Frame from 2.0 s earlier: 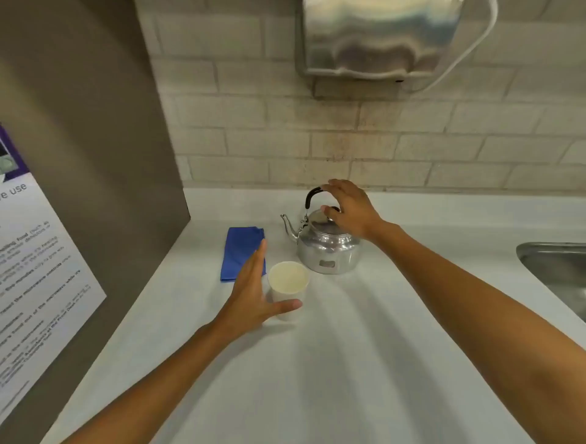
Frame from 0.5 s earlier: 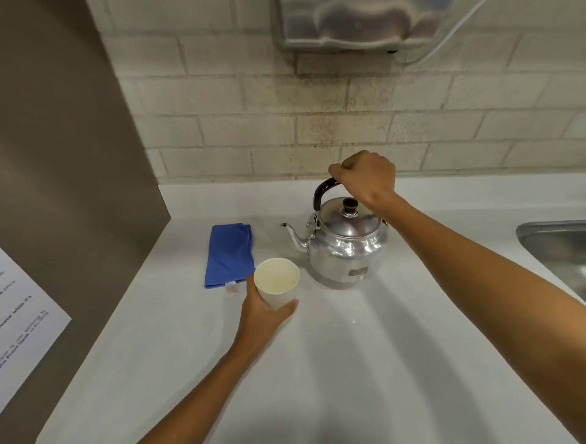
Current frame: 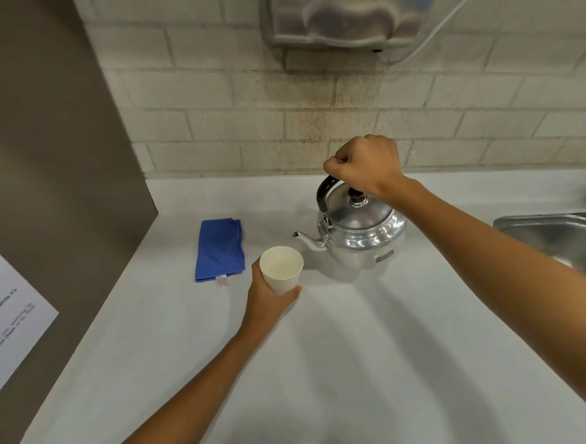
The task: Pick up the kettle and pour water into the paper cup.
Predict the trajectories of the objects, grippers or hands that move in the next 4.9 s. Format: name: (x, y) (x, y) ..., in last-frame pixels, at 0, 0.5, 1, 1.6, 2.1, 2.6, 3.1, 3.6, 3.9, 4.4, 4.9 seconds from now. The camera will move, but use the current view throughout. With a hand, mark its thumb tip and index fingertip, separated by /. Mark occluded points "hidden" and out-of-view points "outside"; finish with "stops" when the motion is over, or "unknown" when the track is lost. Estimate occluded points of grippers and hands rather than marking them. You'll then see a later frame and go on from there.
silver metal kettle: (361, 229) (347, 225) (350, 221) (352, 217) (351, 214) (353, 213) (356, 210) (358, 207) (357, 205) (359, 214) (352, 225)
right hand: (337, 161)/(359, 172) (311, 166)/(331, 171) (305, 165)/(327, 169) (306, 165)/(326, 170) (304, 165)/(323, 168) (305, 164)/(324, 171) (306, 161)/(325, 167) (308, 161)/(324, 166) (305, 159)/(323, 165) (312, 160)/(333, 166) (321, 155)/(343, 167)

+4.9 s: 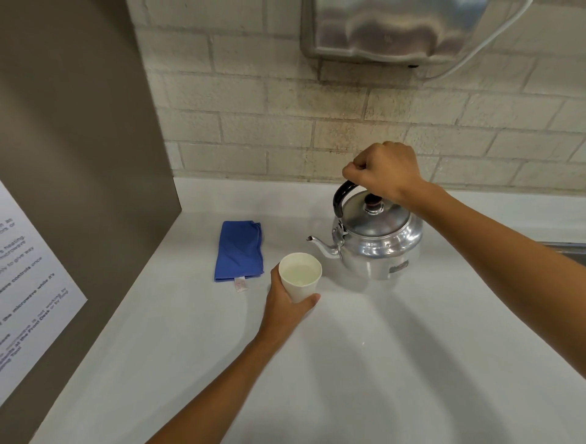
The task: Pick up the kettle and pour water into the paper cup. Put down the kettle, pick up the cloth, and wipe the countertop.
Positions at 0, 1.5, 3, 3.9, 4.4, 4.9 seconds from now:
silver metal kettle: (377, 237) (331, 236) stops
folded blue cloth: (239, 250) (239, 250) (251, 283) (241, 339) (246, 360) (278, 386)
left hand: (321, 296)/(289, 261) (320, 295)/(290, 263) (253, 285)/(262, 261) (249, 338)/(247, 305) (257, 361)/(253, 324) (295, 388)/(291, 352)
right hand: (352, 165)/(375, 179) (324, 167)/(337, 190) (319, 299)/(331, 280) (320, 301)/(332, 283) stops

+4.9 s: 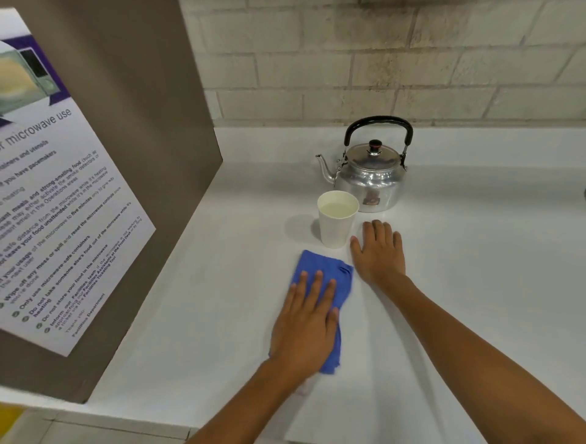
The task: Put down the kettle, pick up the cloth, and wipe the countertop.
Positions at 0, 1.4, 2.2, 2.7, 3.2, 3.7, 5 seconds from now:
folded blue cloth: (318, 305) (321, 318) (391, 273) (394, 254) (377, 254) (407, 235) (331, 320)
left hand: (333, 305)/(329, 279) (282, 263)/(272, 239) (282, 263)/(272, 238) (283, 262)/(272, 236) (282, 263)/(271, 237) (282, 263)/(270, 237) (277, 259)/(268, 237)
right hand: (355, 239)/(368, 226) (294, 307)/(305, 270) (369, 259)/(386, 235) (371, 245)/(375, 221) (359, 250)/(354, 223) (391, 233)/(389, 210) (308, 316)/(310, 281)

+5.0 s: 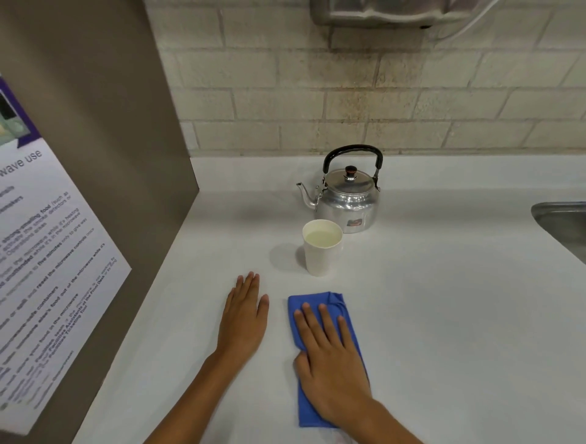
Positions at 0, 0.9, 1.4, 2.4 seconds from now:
folded blue cloth: (325, 353) (260, 308) (254, 284) (255, 220)
left hand: (263, 292)/(252, 269) (287, 303)/(257, 271) (271, 274)/(255, 251) (267, 216)/(259, 203)
right hand: (300, 352)/(299, 313) (326, 288)/(333, 268) (351, 271)/(358, 247) (349, 268)/(358, 245)

